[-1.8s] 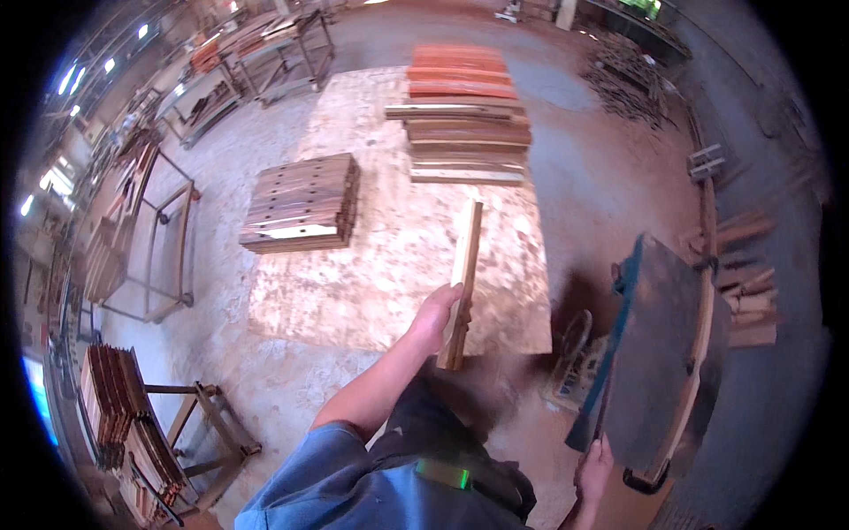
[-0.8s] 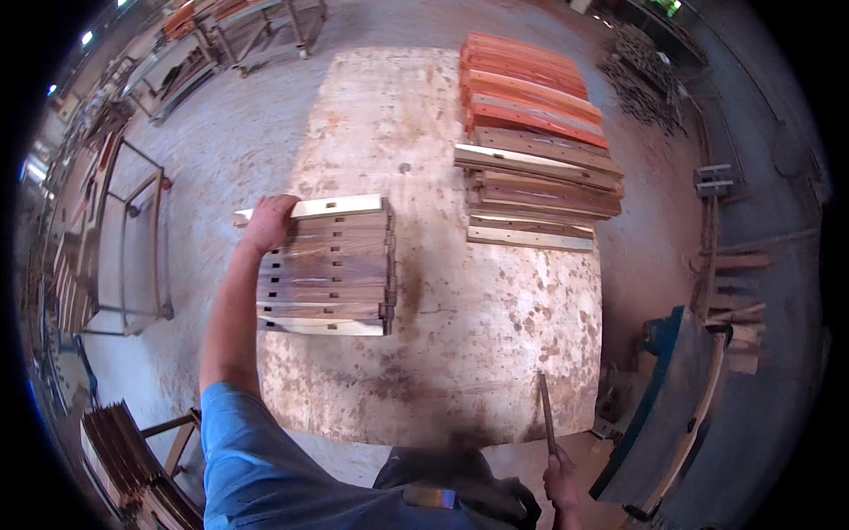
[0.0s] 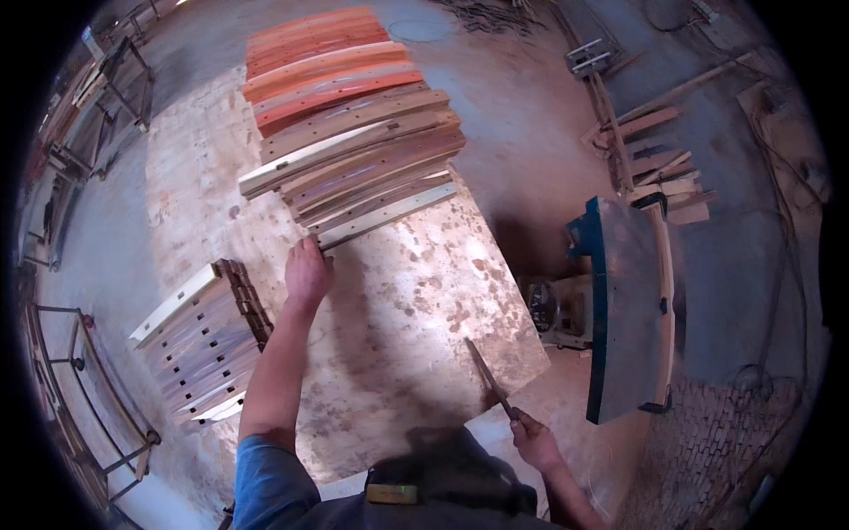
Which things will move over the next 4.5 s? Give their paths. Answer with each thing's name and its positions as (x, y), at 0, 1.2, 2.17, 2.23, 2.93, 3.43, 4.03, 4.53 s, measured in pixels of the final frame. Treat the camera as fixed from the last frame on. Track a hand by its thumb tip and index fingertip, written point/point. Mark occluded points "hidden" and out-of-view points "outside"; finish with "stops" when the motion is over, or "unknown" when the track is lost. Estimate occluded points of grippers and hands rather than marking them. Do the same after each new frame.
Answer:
dark wooden push stick: (492, 382) (590, 415) (626, 427) (625, 428) (619, 433) (625, 435) (639, 449) (629, 455)
two-tone wooden slat with mortises: (387, 216) (585, 367) (645, 378) (643, 378) (629, 378) (651, 362) (634, 394) (634, 365)
left hand: (329, 259)/(317, 242) (553, 417)/(555, 402) (628, 402)/(626, 398) (626, 402)/(623, 397) (612, 400)/(609, 403) (623, 401)/(623, 387) (628, 375)/(638, 372) (633, 371)/(632, 354)
right hand: (513, 423)/(513, 413) (598, 447)/(595, 435) (624, 459)/(621, 449) (624, 459)/(621, 449) (618, 464)/(615, 455) (621, 466)/(619, 457) (630, 477)/(629, 469) (621, 484)/(620, 475)

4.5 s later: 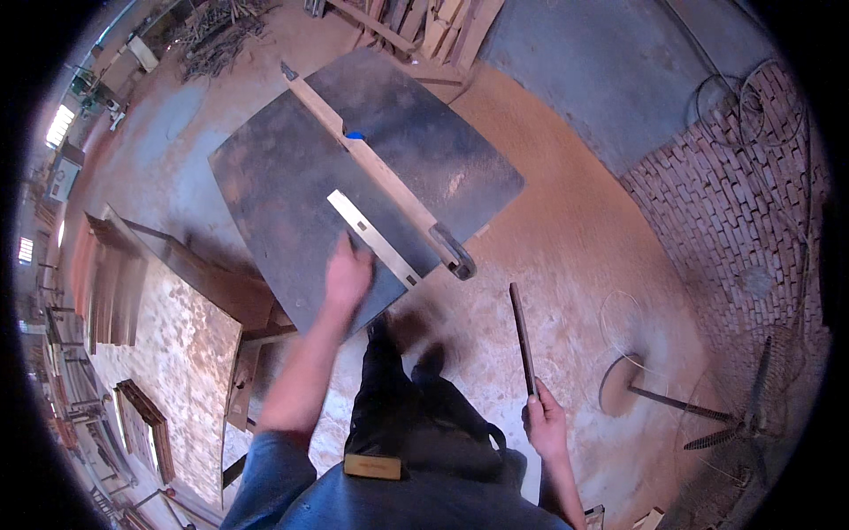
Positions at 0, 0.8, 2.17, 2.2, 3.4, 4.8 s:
dark wooden push stick: (523, 344) (484, 338) (382, 211) (379, 208) (396, 259) (231, 322)
two-tone wooden slat with mortises: (374, 238) (396, 221) (319, 132) (318, 131) (205, 322) (126, 426)
left hand: (365, 249)/(351, 231) (405, 233)/(382, 220) (328, 140)/(320, 144) (326, 138)/(318, 143) (212, 328)/(210, 321) (133, 407)/(123, 400)
right hand: (528, 399)/(532, 380) (509, 388)/(512, 369) (405, 250)/(412, 244) (401, 246)/(409, 240) (424, 301)/(426, 287) (235, 354)/(251, 339)

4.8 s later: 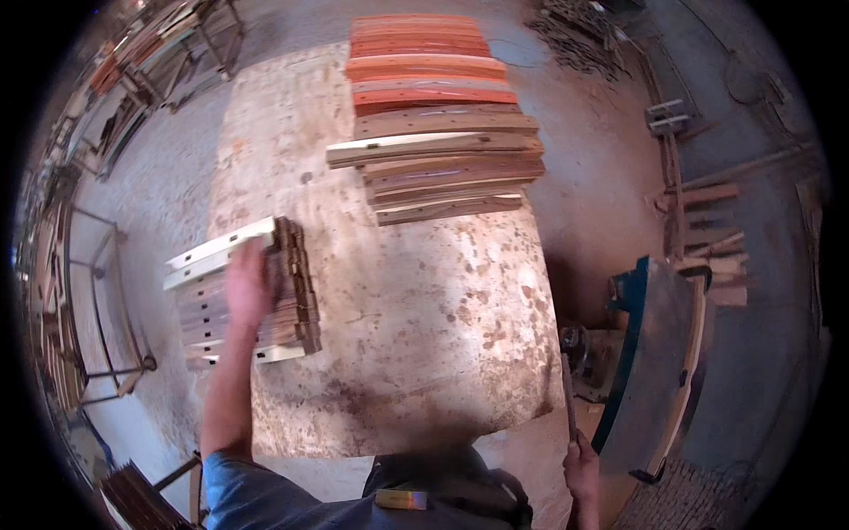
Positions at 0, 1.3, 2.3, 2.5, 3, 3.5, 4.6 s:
dark wooden push stick: (569, 401) (576, 437) (644, 497) (643, 505) (627, 481) (627, 483) (613, 497)
brown wooden slat with pale edge: (448, 209) (501, 302) (641, 462) (636, 464) (629, 467) (633, 454) (658, 436)
left hand: (269, 264)/(264, 238) (472, 347)/(457, 339) (606, 458)/(624, 447) (613, 451)/(629, 442) (633, 440)/(642, 436) (606, 475)/(615, 451) (638, 432)/(636, 416)
right hand: (572, 442)/(574, 431) (576, 476)/(576, 465) (619, 522)/(619, 516) (617, 525)/(616, 524) (603, 491)/(605, 488) (605, 491)/(603, 491) (601, 526)/(603, 516)

